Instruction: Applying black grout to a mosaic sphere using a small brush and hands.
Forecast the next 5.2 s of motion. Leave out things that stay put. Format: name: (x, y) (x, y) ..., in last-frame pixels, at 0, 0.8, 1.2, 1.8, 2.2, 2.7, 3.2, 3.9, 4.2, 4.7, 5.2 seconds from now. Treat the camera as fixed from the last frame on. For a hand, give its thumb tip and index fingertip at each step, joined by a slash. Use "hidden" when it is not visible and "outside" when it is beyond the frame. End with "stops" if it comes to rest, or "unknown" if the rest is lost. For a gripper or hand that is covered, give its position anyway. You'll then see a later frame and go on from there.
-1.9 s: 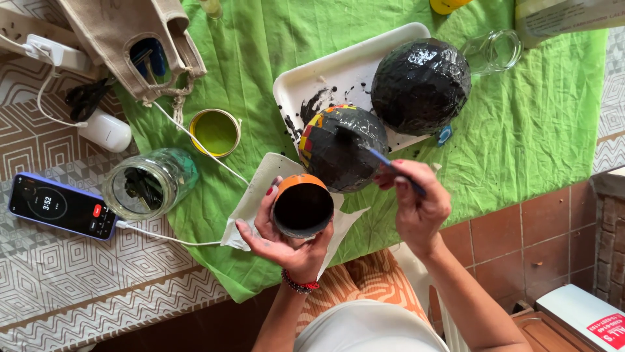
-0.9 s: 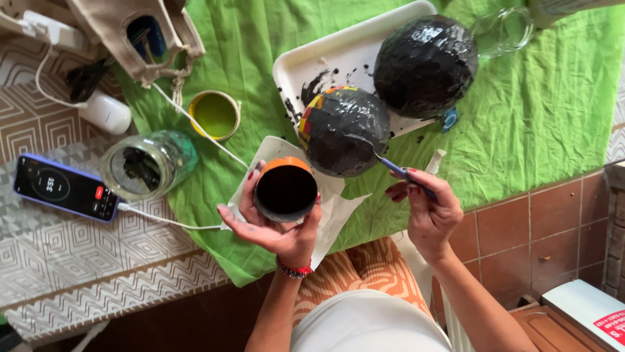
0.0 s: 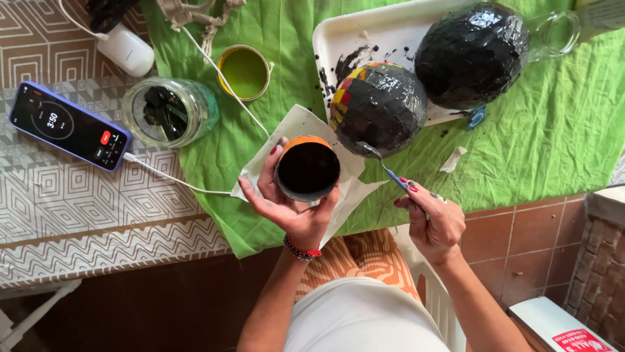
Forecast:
orange cup of black grout: (308, 168) (307, 169) (307, 170) (306, 169) (305, 170) (306, 170) (306, 171) (308, 171) (310, 171) (307, 164) (297, 150)
blue-handled spoon: (391, 173) (401, 172) (404, 170) (415, 174) (390, 176) (396, 181) (409, 173) (396, 172) (424, 146) (447, 84) (421, 71)
left hand: (337, 175)/(239, 180) (337, 176)/(241, 180) (336, 177)/(241, 182) (334, 174)/(241, 180) (332, 175)/(240, 183) (335, 176)/(241, 183) (333, 176)/(242, 182) (336, 177)/(244, 181) (337, 177)/(246, 179) (332, 178)/(247, 171) (324, 164)/(234, 160)
right hand: (413, 204)/(410, 192) (424, 201)/(420, 190) (427, 199)/(423, 187) (435, 203)/(433, 191) (410, 199)/(405, 190) (415, 204)/(411, 197) (433, 194)/(432, 185) (417, 187)/(411, 180) (451, 155)/(455, 136) (477, 87)/(486, 66) (449, 56)/(440, 39)

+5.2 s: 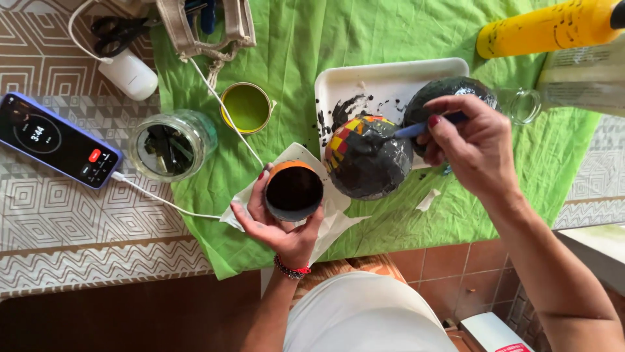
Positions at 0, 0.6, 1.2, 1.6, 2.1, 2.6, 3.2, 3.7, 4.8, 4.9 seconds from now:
orange cup of black grout: (294, 191) (293, 180) (294, 177) (296, 178) (298, 182) (302, 188) (302, 187) (305, 196) (315, 198) (317, 198)
blue-handled spoon: (410, 131) (425, 129) (412, 115) (397, 134) (412, 152) (416, 162) (396, 171) (426, 180) (411, 194) (406, 195)
left hand: (317, 203)/(234, 199) (319, 189)/(234, 192) (322, 187)/(235, 189) (322, 185)/(237, 189) (323, 192)/(239, 193) (325, 191)/(240, 197) (325, 194)/(245, 195) (326, 201)/(247, 198) (341, 205)/(261, 193) (341, 205)/(263, 193)
right hand: (435, 123)/(428, 107) (452, 125)/(447, 107) (441, 109)/(434, 99) (427, 149)/(419, 136) (442, 169)/(435, 159) (438, 185)/(434, 175) (414, 197)/(411, 192) (447, 195)/(446, 186) (429, 208)/(426, 198) (425, 209)/(421, 199)

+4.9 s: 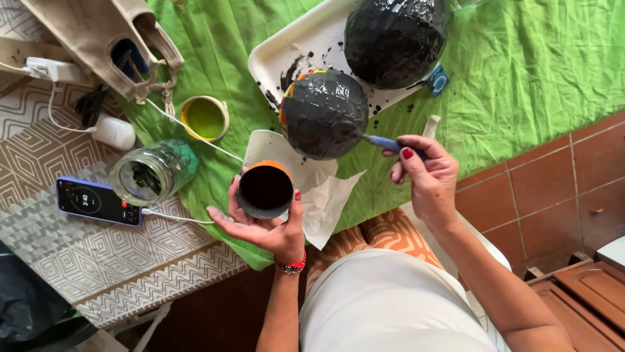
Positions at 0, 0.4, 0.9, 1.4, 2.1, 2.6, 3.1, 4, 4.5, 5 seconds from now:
orange cup of black grout: (266, 190) (268, 194) (271, 195) (267, 199) (266, 199) (266, 200) (269, 198) (267, 197) stops
blue-handled spoon: (383, 143) (374, 157) (370, 134) (373, 145) (377, 148) (379, 141) (376, 143) (387, 148) (392, 152) (389, 147)
left hand: (298, 186)/(209, 207) (299, 191)/(209, 211) (304, 192)/(212, 212) (298, 198)/(207, 223) (296, 198)/(204, 225) (297, 200)/(206, 226) (298, 198)/(210, 224) (299, 198)/(208, 223) (299, 196)/(208, 222) (297, 194)/(209, 218)
right hand: (408, 148)/(404, 139) (400, 164)/(396, 153) (395, 144)/(391, 136) (398, 160)/(394, 144) (403, 166)/(398, 156) (405, 160)/(400, 147) (406, 152)/(398, 143) (414, 161)/(410, 150) (421, 167)/(414, 156) (414, 161)/(407, 149)

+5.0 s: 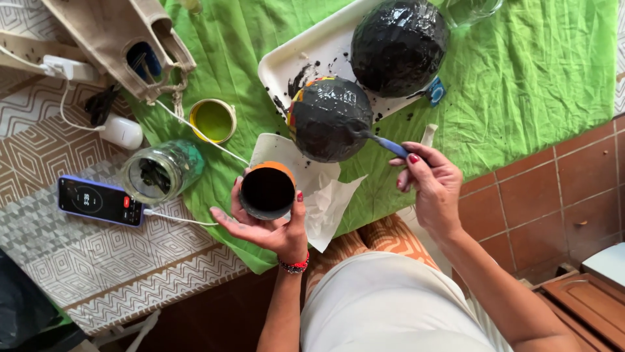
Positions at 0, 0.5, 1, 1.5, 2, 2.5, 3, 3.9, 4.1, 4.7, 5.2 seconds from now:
orange cup of black grout: (268, 191) (269, 190) (270, 194) (278, 183) (284, 180) (285, 174) (287, 168) (297, 171) stops
blue-handled spoon: (389, 145) (379, 132) (399, 138) (386, 144) (295, 198) (297, 185) (280, 189) (328, 189) stops
partly grouted colorful mosaic sphere: (330, 119) (330, 119) (330, 119) (330, 119) (330, 119) (330, 119) (330, 119) (330, 119) (330, 119) (342, 107) (343, 112)
left hand: (300, 186)/(211, 207) (304, 187)/(216, 204) (305, 188)/(217, 206) (313, 183)/(225, 196) (309, 177)/(244, 185) (308, 174)/(247, 173) (308, 166)/(247, 166) (283, 112)/(264, 91) (275, 97)/(262, 77) (271, 141)/(233, 112) (277, 126)/(242, 90)
right hand: (414, 156)/(407, 145) (406, 142)/(399, 129) (431, 150)/(424, 137) (422, 155)/(414, 140) (324, 194)/(310, 191) (323, 182)/(313, 180) (310, 185)/(296, 185) (413, 138)/(405, 123) (386, 136)/(382, 119) (372, 134)/(372, 117) (378, 132)/(370, 115)

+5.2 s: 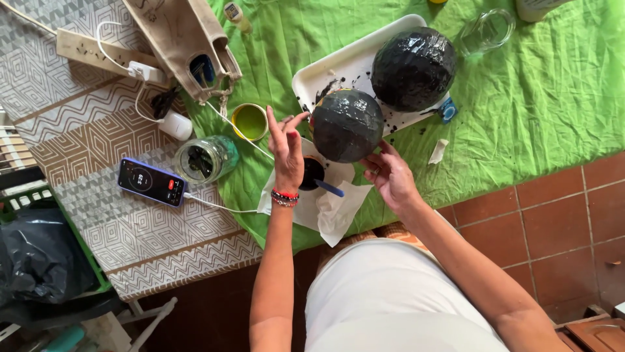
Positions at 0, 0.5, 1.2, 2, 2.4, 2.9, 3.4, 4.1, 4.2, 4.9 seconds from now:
partly grouted colorful mosaic sphere: (347, 125) (347, 125) (337, 121) (333, 120) (341, 114) (337, 114) (335, 107) (334, 99) (333, 100) (337, 128)
left hand: (294, 132)/(271, 104) (286, 127)/(269, 103) (280, 131)/(268, 114) (267, 120)/(258, 111) (314, 184)/(309, 167) (300, 148)/(316, 140) (289, 145)/(317, 140) (298, 141)/(343, 123) (296, 146)/(340, 128) (266, 154)/(327, 150)
right hand: (383, 154)/(377, 139) (380, 152)/(374, 135) (385, 134)/(379, 124) (369, 123)/(356, 125) (376, 124)/(355, 122) (375, 127)/(355, 128) (377, 121)/(353, 124) (377, 123)/(367, 117) (374, 131)/(371, 124) (370, 164)/(352, 130)

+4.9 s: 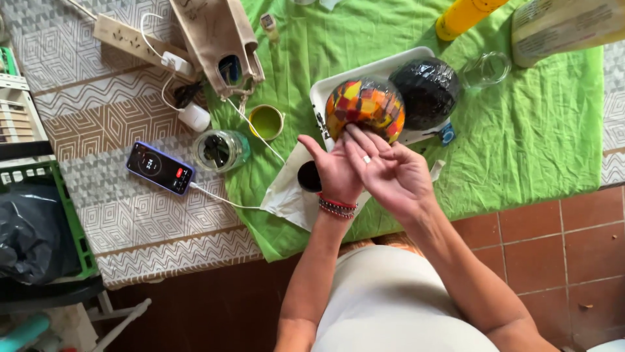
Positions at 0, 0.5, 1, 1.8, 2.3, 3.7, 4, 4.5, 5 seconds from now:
blue-handled spoon: (341, 187) (341, 187) (332, 174) (335, 172) (340, 167) (419, 120) (414, 152) (411, 161) (424, 164)
partly grouted colorful mosaic sphere: (365, 113) (340, 87) (320, 96) (325, 115) (320, 106) (369, 123) (360, 147) (360, 139) (376, 140)
left hand: (294, 132)/(350, 137) (275, 76)/(345, 63) (277, 71)/(319, 64) (317, 65)/(338, 81) (313, 69)/(326, 88) (304, 100)/(355, 107) (296, 119)/(364, 123) (290, 112)/(362, 110) (303, 120)/(371, 121)
right hand: (385, 157)/(371, 125) (367, 199)/(359, 178) (337, 179)/(334, 170) (345, 175)/(338, 169) (356, 161)/(348, 159) (473, 126)/(463, 113) (459, 168)/(450, 155) (451, 186)/(446, 172) (460, 192)/(452, 175)

